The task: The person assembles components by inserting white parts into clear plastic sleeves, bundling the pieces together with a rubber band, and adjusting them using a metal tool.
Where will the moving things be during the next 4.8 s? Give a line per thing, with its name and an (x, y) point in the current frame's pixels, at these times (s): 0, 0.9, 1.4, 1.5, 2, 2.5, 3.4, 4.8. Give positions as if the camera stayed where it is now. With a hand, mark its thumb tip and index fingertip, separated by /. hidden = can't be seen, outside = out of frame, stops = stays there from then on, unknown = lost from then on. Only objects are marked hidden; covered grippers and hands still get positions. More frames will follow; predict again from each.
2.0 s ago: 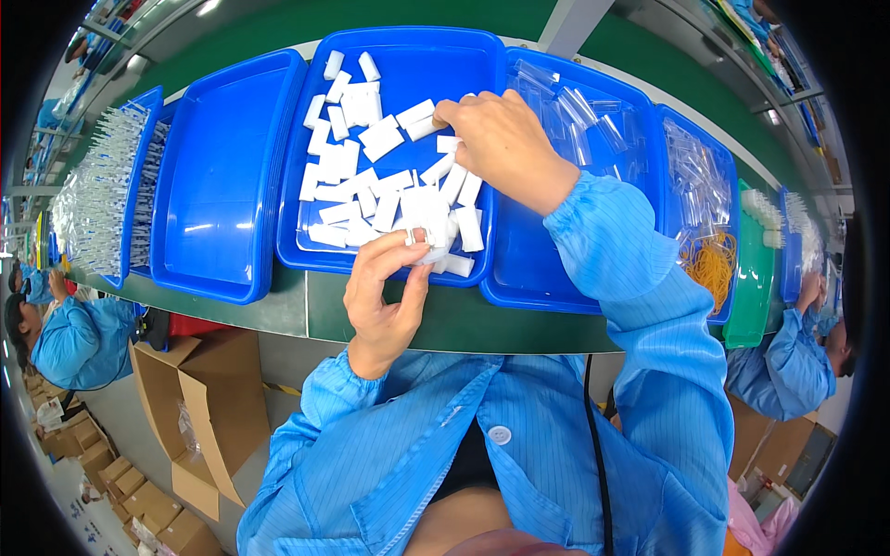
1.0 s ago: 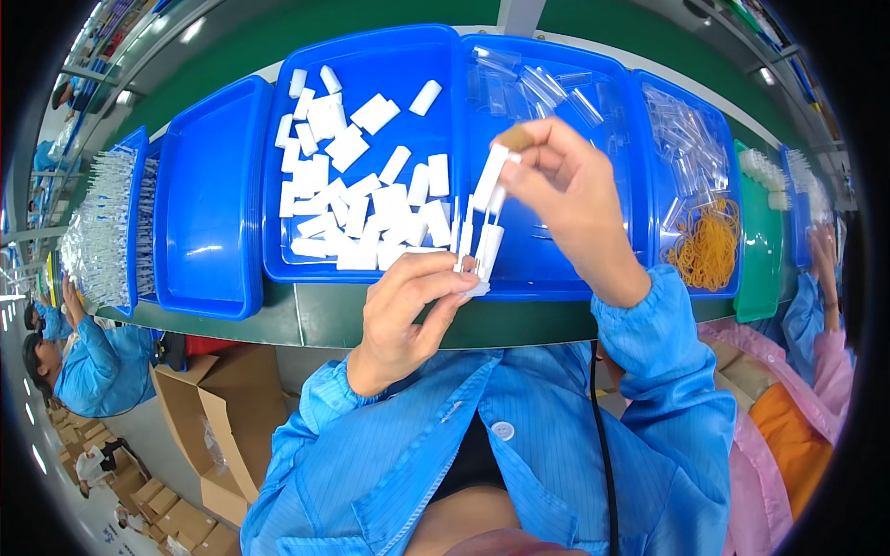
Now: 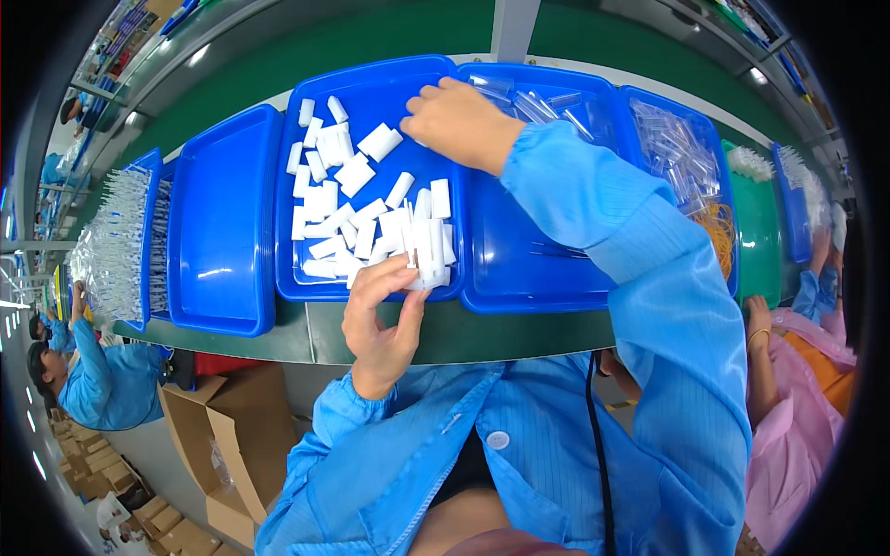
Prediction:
bunch of white pronged components: (426, 254) (434, 263) (493, 268) (493, 269) (502, 262) (524, 272) (565, 255) (391, 256)
white plastic block: hidden (409, 118) (492, 207) (507, 194) (508, 209) (551, 216) (591, 257) hidden
left hand: (422, 287)/(406, 271) (427, 293)/(418, 278) (468, 297)/(483, 287) (469, 298)/(484, 288) (472, 293)/(493, 276) (507, 312)/(520, 291) (552, 300)/(569, 280) (388, 291)/(379, 274)
right hand: (430, 130)/(416, 124) (414, 128)/(401, 111) (513, 190)/(502, 171) (528, 184)/(517, 166) (529, 190)/(520, 176) (567, 193)/(560, 179) (617, 241)/(614, 225) (375, 159)/(377, 154)

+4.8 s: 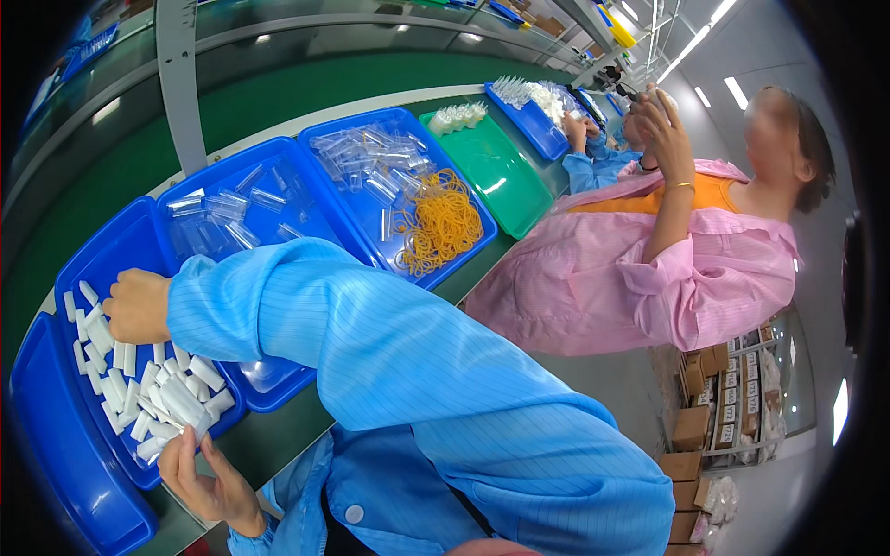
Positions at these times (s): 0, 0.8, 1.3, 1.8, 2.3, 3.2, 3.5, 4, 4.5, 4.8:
bunch of white pronged components: (182, 409) (178, 398) (261, 363) (281, 341) (248, 349) (129, 406) (127, 402) (138, 395) (259, 337) (305, 319)
white plastic block: hidden hidden (244, 260) (288, 309) (269, 348) hidden hidden hidden hidden hidden
white plastic block: (121, 316) (121, 316) (121, 316) (121, 316) (121, 316) hidden hidden hidden (268, 213) (308, 247)
left hand: (201, 438)/(183, 429) (195, 431)/(181, 418) (285, 414)/(278, 384) (304, 394)/(310, 360) (270, 389)/(250, 374) (149, 427)/(139, 432) (150, 428)/(139, 433) (156, 417)/(148, 420) (267, 395)/(274, 364) (317, 371)/(320, 342)
right hand: (136, 326)/(135, 321) (131, 330)/(127, 324) (245, 237)/(230, 230) (296, 287)/(284, 275) (275, 341)/(259, 327) (118, 321)/(115, 313) (135, 325)/(128, 313) (124, 315)/(117, 308) (284, 204)/(267, 183) (315, 231)/(305, 220)

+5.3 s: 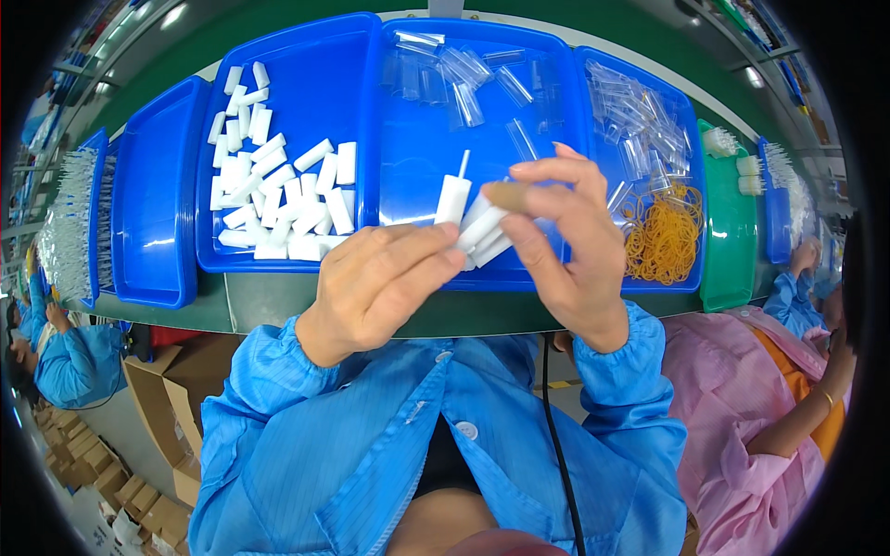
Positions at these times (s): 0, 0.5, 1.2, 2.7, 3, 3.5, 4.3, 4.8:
bunch of white pronged components: (467, 225) (466, 226) (496, 230) (476, 259) (463, 253) (450, 241) (461, 235) (461, 231)
clear plastic sleeve: (521, 140) (521, 140) (521, 140) (521, 140) (521, 140) (521, 140) (554, 216) (517, 234)
left hand: (443, 268)/(453, 245) (452, 263)/(430, 200) (469, 278)/(475, 245) (468, 304)/(481, 258) (460, 291)/(468, 249) (440, 276)/(444, 239) (457, 258)/(462, 230) (471, 251)/(471, 229)
right hand: (505, 217)/(510, 197) (497, 236)/(503, 193) (529, 250)/(546, 196) (490, 282)/(525, 202) (506, 271)/(526, 207) (521, 162)/(523, 137) (517, 214)/(540, 197) (486, 237)/(509, 218)

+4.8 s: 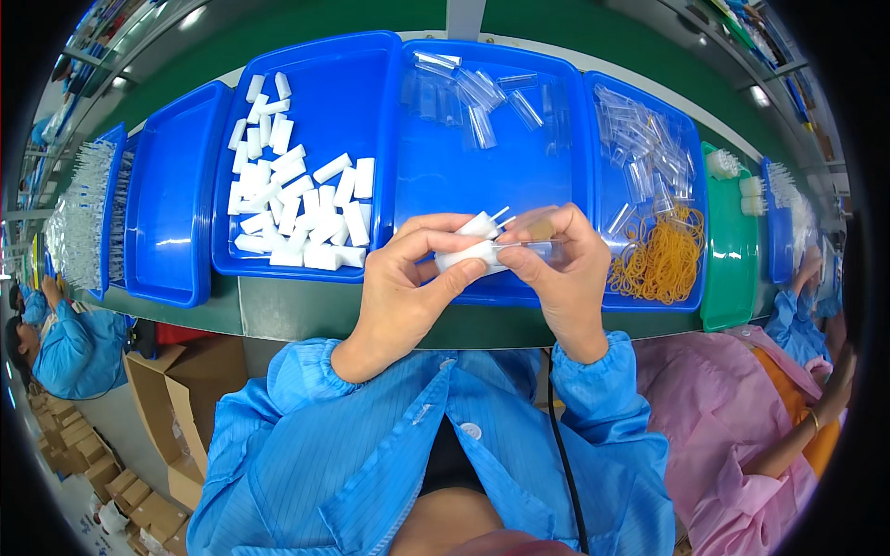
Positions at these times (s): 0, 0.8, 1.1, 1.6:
bunch of white pronged components: (473, 246) (471, 240) (485, 249) (483, 264)
left hand: (482, 265)/(483, 244) (474, 261)/(479, 232) (468, 269)/(481, 237) (468, 293)/(467, 246)
right hand: (497, 252)/(519, 235) (515, 232)/(522, 217) (521, 239)/(531, 215) (500, 288)/(525, 240)

